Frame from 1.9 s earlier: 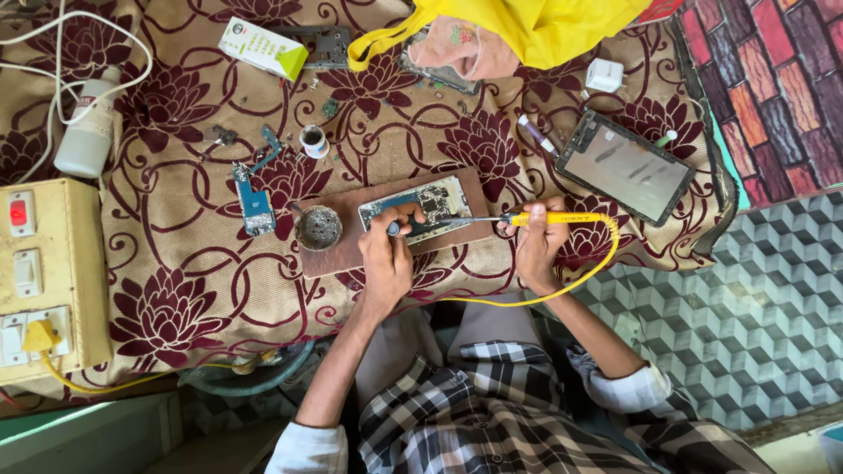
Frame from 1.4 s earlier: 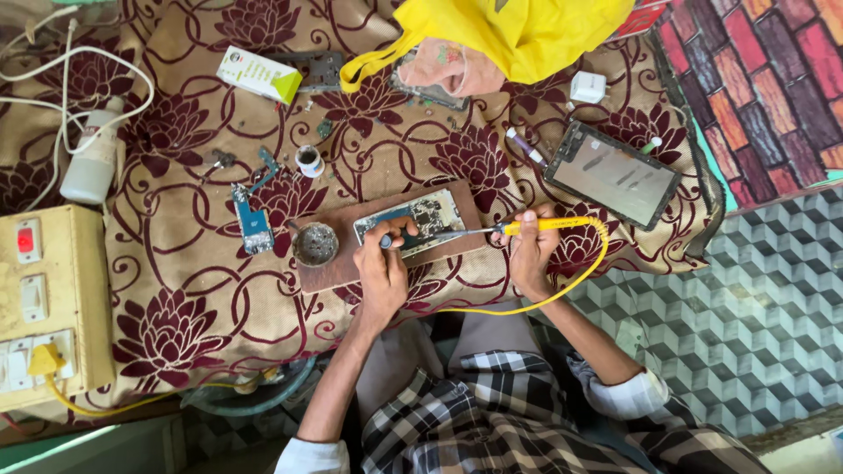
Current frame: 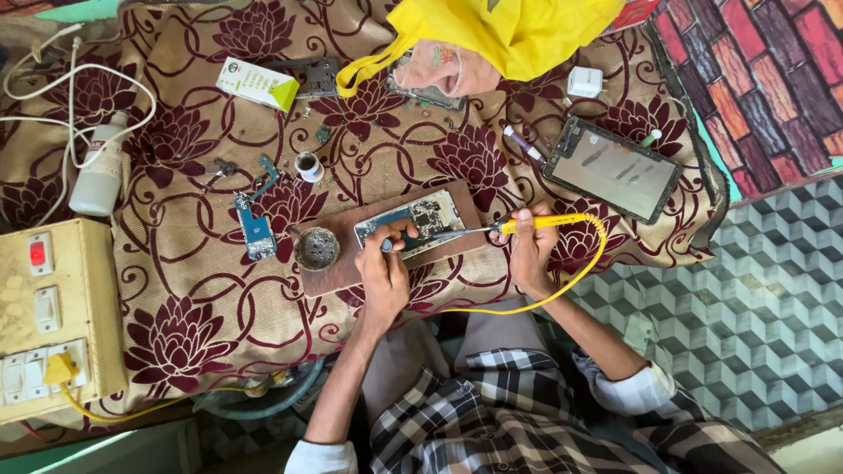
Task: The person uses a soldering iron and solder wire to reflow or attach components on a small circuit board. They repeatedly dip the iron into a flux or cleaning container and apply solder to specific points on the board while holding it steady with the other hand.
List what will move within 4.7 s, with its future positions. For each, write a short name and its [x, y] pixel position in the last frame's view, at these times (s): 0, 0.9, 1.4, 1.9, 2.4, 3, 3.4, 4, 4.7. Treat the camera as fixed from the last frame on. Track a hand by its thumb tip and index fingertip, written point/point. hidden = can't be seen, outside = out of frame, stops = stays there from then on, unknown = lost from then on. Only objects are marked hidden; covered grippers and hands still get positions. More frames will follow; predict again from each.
yellow soldering iron: [514, 226] [521, 230] [516, 230] [521, 222] [528, 211] [535, 212] [542, 206] [536, 203] [512, 202]
small blue-handled screwdriver: [389, 245] [389, 249] [387, 247] [389, 246] [383, 244] [371, 245] [365, 248] [367, 244] [361, 241]
left hand: [390, 247]/[394, 234] [389, 242]/[392, 227] [389, 245]/[391, 233] [392, 244]/[395, 234] [386, 243]/[390, 227] [379, 243]/[385, 229] stops
right hand: [524, 213]/[521, 223] [534, 214]/[533, 221] [527, 218]/[524, 225] [538, 212]/[528, 218] [550, 208]/[531, 203] [555, 200]/[536, 204] [569, 198]/[537, 217] [550, 201]/[536, 212] [515, 192]/[507, 195]

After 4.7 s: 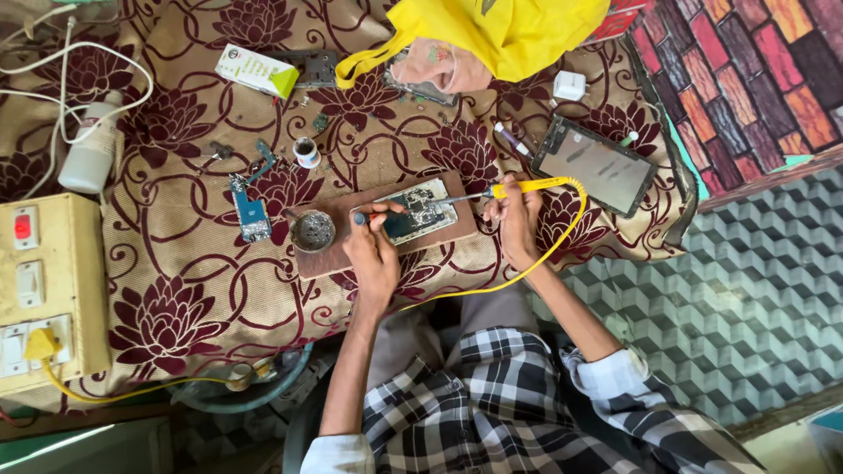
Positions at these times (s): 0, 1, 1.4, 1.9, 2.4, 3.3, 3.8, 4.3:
yellow soldering iron: [506, 191] [487, 158] [489, 165] [508, 183] [519, 212] [509, 212] stops
right hand: [509, 181]/[502, 185] [481, 149]/[483, 166] [484, 159]/[479, 169] [507, 171]/[504, 183] [530, 201]/[526, 207] [517, 206]/[516, 206] stops

